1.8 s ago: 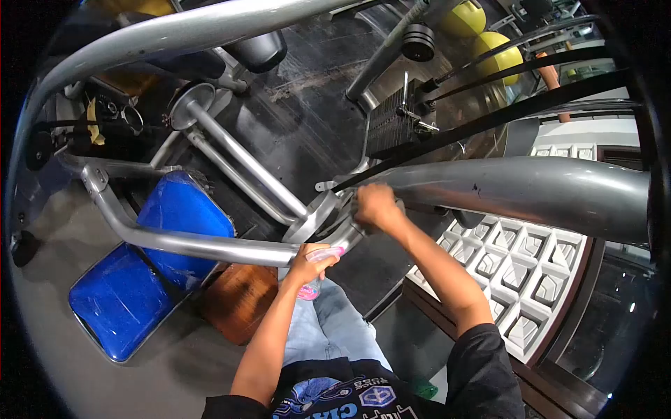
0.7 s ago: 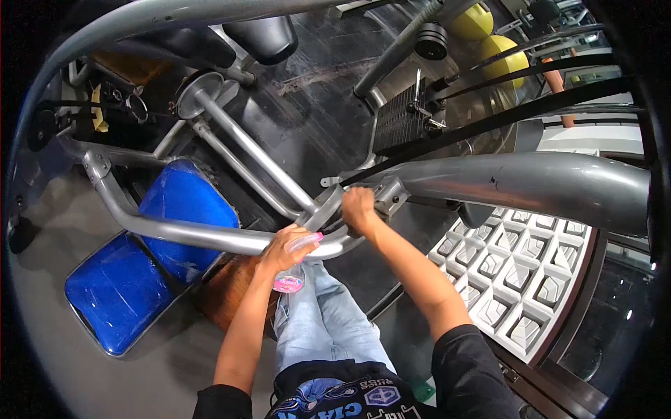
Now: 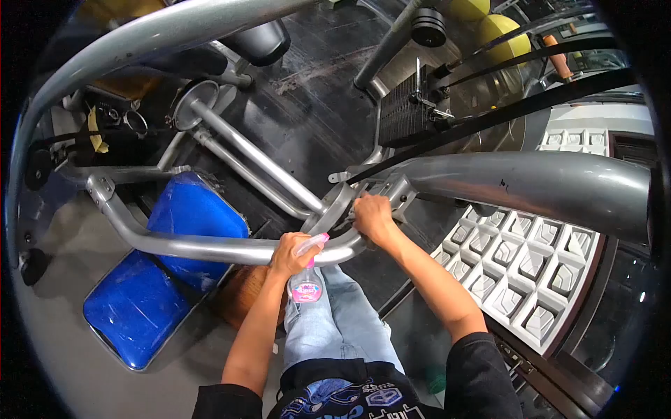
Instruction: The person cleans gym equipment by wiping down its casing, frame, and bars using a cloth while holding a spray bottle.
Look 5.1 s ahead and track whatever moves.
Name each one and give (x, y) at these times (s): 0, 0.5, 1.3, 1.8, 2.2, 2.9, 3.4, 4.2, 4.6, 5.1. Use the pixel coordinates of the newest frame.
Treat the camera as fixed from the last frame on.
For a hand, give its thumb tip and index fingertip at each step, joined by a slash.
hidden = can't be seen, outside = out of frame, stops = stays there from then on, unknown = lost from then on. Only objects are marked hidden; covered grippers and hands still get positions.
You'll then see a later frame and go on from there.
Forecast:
clear spray bottle with pink nozzle: (306, 279) (310, 277) (313, 279) (312, 277) (313, 278) (311, 278) (302, 290) (270, 277) stops
gray cleaning cloth: (359, 218) (371, 241) (377, 243) (357, 255) (343, 263) (364, 252) (361, 281) (350, 243) (347, 244) (348, 233)
left hand: (323, 246)/(320, 245) (323, 248)/(317, 248) (321, 245)/(316, 247) (318, 243)/(311, 248) (318, 243)/(312, 248) (318, 244)/(315, 243) (315, 255)/(320, 258) (272, 236)/(281, 244) (280, 241)/(284, 236) (278, 240)/(279, 242)
right hand: (353, 228)/(362, 215) (367, 247)/(378, 235) (383, 234)/(385, 226) (370, 245)/(371, 237) (363, 249)/(362, 241) (367, 248)/(372, 240) (368, 280)/(373, 270) (346, 252)/(355, 238) (332, 238)/(344, 223) (333, 232)/(343, 218)

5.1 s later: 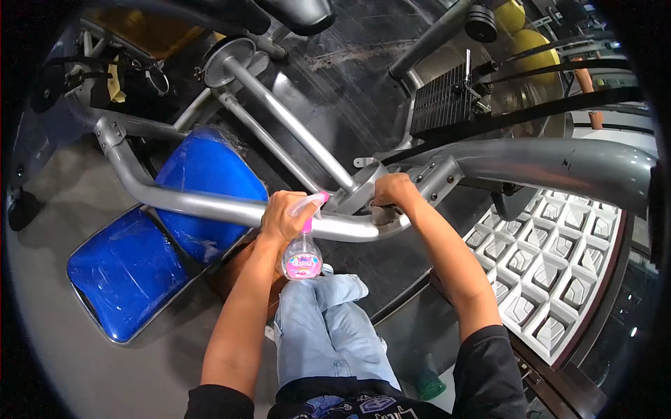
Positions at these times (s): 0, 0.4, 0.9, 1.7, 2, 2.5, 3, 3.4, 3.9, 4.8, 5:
clear spray bottle with pink nozzle: (303, 249) (303, 248) (303, 249) (304, 248) (305, 248) (306, 251) (304, 250) (306, 251) (303, 254) (249, 261) (239, 260)
gray cleaning cloth: (384, 213) (359, 213) (360, 221) (346, 235) (376, 244) (342, 247) (332, 248) (340, 249) (334, 247) (361, 259) (342, 245)
left hand: (317, 202)/(315, 207) (317, 202)/(308, 211) (319, 203)/(308, 211) (319, 203)/(311, 208) (317, 202)/(307, 210) (315, 205)/(318, 202) (311, 207)/(308, 209) (316, 206)/(307, 208) (314, 208)/(305, 211) (291, 232)/(277, 241) (279, 229)/(266, 241)
right hand: (368, 208)/(379, 196) (350, 214)/(367, 209) (345, 215)/(366, 209) (348, 255)/(346, 230) (370, 254)/(383, 238) (361, 239)/(352, 230) (349, 238)/(338, 229) (359, 240)/(349, 229) (353, 238)/(343, 229) (361, 254)/(374, 241) (334, 252)/(351, 238)

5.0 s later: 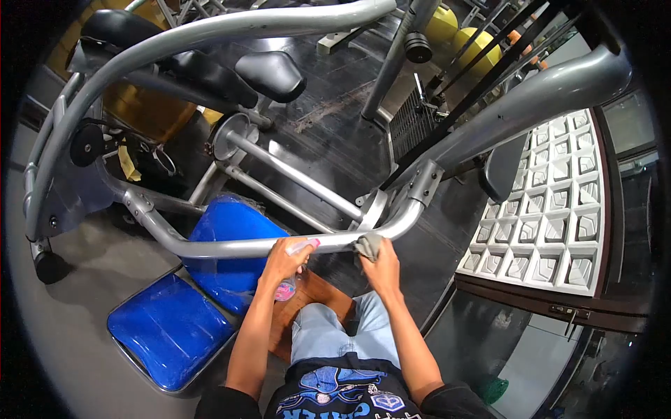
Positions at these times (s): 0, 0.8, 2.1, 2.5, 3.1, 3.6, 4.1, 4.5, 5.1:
clear spray bottle with pink nozzle: (287, 280) (272, 277) (270, 271) (271, 274) (272, 274) (263, 288) (237, 276) stops
gray cleaning cloth: (367, 248) (351, 234) (336, 231) (352, 261) (337, 266) (348, 266) (280, 244) (286, 231) (304, 230)
left hand: (316, 245)/(306, 260) (283, 234)/(287, 247) (285, 235)/(285, 251) (281, 235)/(288, 247) (282, 235)/(289, 245) (283, 250)/(281, 263) (241, 235)/(249, 246) (242, 234)/(252, 245) (242, 233)/(252, 241)
right hand: (362, 255)/(373, 241) (337, 232)/(354, 224) (337, 243)/(341, 229) (342, 264)/(351, 252) (348, 254)/(340, 249) (360, 254)/(356, 251) (295, 261)/(288, 240) (279, 238)/(294, 228) (289, 233)/(310, 226)

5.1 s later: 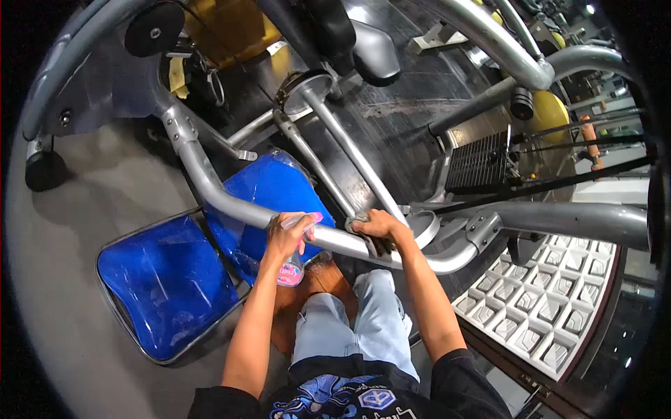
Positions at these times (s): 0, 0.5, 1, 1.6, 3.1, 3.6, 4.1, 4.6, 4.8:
clear spray bottle with pink nozzle: (292, 262) (291, 271) (289, 259) (284, 260) (305, 349) (316, 322) (304, 294) (291, 277) (291, 275)
gray cleaning cloth: (365, 230) (356, 223) (331, 213) (345, 229) (339, 227) (303, 249) (311, 205) (308, 205) (296, 202)
left hand: (312, 216)/(317, 227) (322, 226)/(313, 239) (296, 213)/(305, 219) (279, 201)/(294, 216) (277, 322)/(296, 314) (286, 295)/(306, 286) (289, 265)/(304, 267) (282, 242)/(296, 256) (284, 239)/(298, 254)
right hand: (351, 229)/(368, 227) (347, 231)/(351, 227) (331, 225)/(332, 219) (350, 246)/(343, 228) (330, 249)/(328, 247) (322, 241)/(305, 247) (313, 214)/(311, 204) (308, 213)/(308, 209) (295, 211)/(296, 204)

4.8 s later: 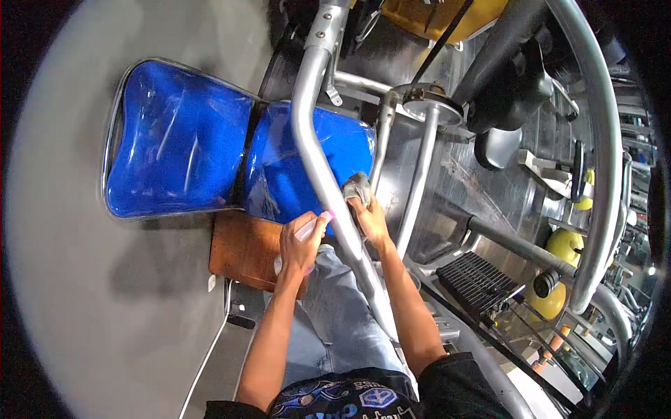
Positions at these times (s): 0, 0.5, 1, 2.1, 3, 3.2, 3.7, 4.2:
clear spray bottle with pink nozzle: (301, 247) (306, 260) (298, 263) (266, 286) (289, 251) (287, 263) (287, 258) (288, 252)
gray cleaning cloth: (356, 191) (352, 186) (343, 188) (353, 203) (311, 170) (338, 176) (301, 172) (332, 146)
left hand: (325, 215)/(322, 235) (308, 226)/(315, 237) (295, 228)/(307, 235) (264, 260)/(277, 260) (277, 219)/(293, 216) (271, 233)/(287, 228) (294, 240)/(288, 238) (300, 231)/(289, 225)
right hand: (350, 199)/(353, 190) (346, 188)/(346, 186) (336, 205)/(343, 187) (331, 224)/(326, 220) (307, 195)/(304, 183) (319, 200)/(318, 192) (305, 191)/(305, 181) (338, 174)/(335, 149)

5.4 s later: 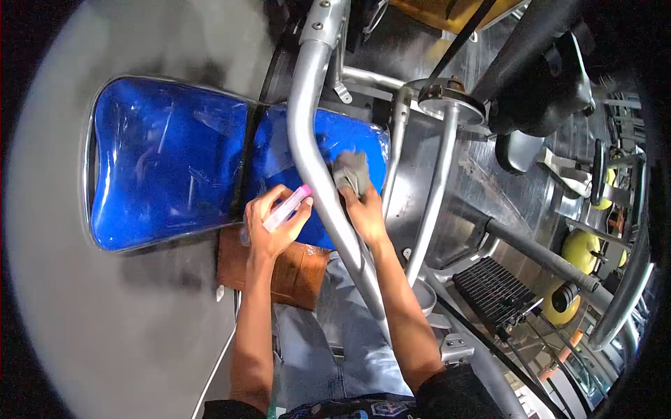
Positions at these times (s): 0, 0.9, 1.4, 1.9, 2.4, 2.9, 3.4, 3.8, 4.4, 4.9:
clear spray bottle with pink nozzle: (273, 219) (283, 135) (286, 126) (208, 214) (223, 297) (238, 279) (246, 257) (255, 220) (226, 136) (219, 139)
gray cleaning cloth: (351, 174) (321, 162) (294, 179) (344, 186) (318, 200) (354, 248) (383, 234) (380, 232) (311, 135) (338, 140)
left hand: (307, 197)/(295, 203) (307, 141)/(303, 124) (304, 135)/(301, 118) (223, 206)/(221, 196) (237, 288)/(235, 279) (260, 248)/(252, 252) (282, 219)/(267, 227) (290, 187)/(277, 195) (258, 114)/(251, 117) (246, 135)/(250, 128)
right hand: (343, 187)/(347, 175) (324, 191)/(327, 158) (311, 192)/(302, 176) (301, 192)/(305, 182) (315, 209)/(317, 198) (352, 241)/(353, 225) (376, 220)/(385, 203) (374, 220)/(382, 200) (300, 156)/(316, 133) (325, 132)/(345, 138)

